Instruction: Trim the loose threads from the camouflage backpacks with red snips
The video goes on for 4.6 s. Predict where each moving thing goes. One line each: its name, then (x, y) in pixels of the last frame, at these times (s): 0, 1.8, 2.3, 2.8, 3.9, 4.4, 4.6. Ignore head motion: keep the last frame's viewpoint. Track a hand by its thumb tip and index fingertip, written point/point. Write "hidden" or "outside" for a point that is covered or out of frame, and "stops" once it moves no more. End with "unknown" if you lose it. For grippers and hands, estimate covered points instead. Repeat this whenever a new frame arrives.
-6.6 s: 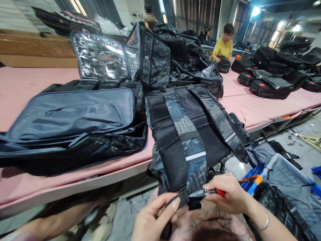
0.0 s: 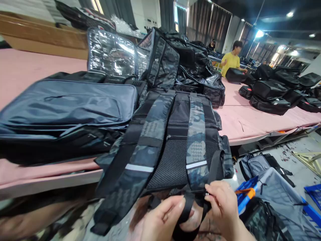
red thread snips: (207, 195) (222, 201) (217, 202) (211, 202) (203, 201) (206, 200) (206, 196)
right hand: (210, 195)/(205, 190) (212, 199)/(212, 206) unknown

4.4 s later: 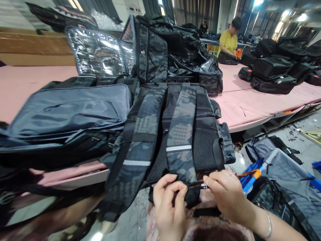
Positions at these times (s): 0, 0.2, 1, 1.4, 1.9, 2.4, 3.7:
camouflage backpack with black mesh back: (170, 137) (169, 137) (174, 137) (172, 138) (172, 138) (171, 137) (151, 147)
red thread snips: (204, 185) (205, 182) (212, 183) (213, 183) (171, 213) (204, 184) (124, 206)
left hand: (181, 189)/(183, 189) (182, 186)/(184, 188) (134, 233)/(138, 229) (115, 218)/(114, 208) (125, 220)/(128, 215) (130, 233)/(141, 209) (100, 226)/(109, 227)
right hand: (214, 187)/(202, 180) (208, 187)/(200, 181) (203, 183)/(206, 187) (204, 184)/(206, 186) (183, 215)/(177, 200) (203, 187)/(199, 180) (125, 204)/(120, 200)

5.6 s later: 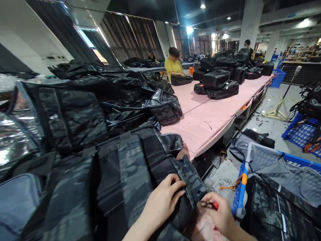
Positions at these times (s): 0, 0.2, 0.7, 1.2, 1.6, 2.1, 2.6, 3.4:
camouflage backpack with black mesh back: (123, 191) (125, 182) (135, 169) (141, 165) (144, 163) (143, 164) (143, 165) (146, 163)
red thread snips: hidden (210, 187) (208, 177) (209, 178) (211, 179) (201, 182) (195, 178) (208, 190)
left hand: (182, 190)/(185, 186) (182, 194)/(185, 188) (189, 176)/(186, 180) (189, 164)/(188, 167) (181, 168)/(179, 171) (190, 164)/(187, 167) (187, 164)/(185, 166) (184, 159)/(184, 163)

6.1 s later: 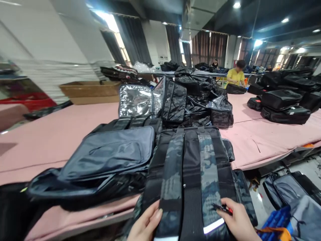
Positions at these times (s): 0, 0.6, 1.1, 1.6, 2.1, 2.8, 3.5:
camouflage backpack with black mesh back: (191, 184) hidden hidden (192, 187) (190, 190) (185, 192) (192, 185)
red thread snips: (224, 209) hidden hidden (223, 229) (224, 230) (253, 216) (282, 202)

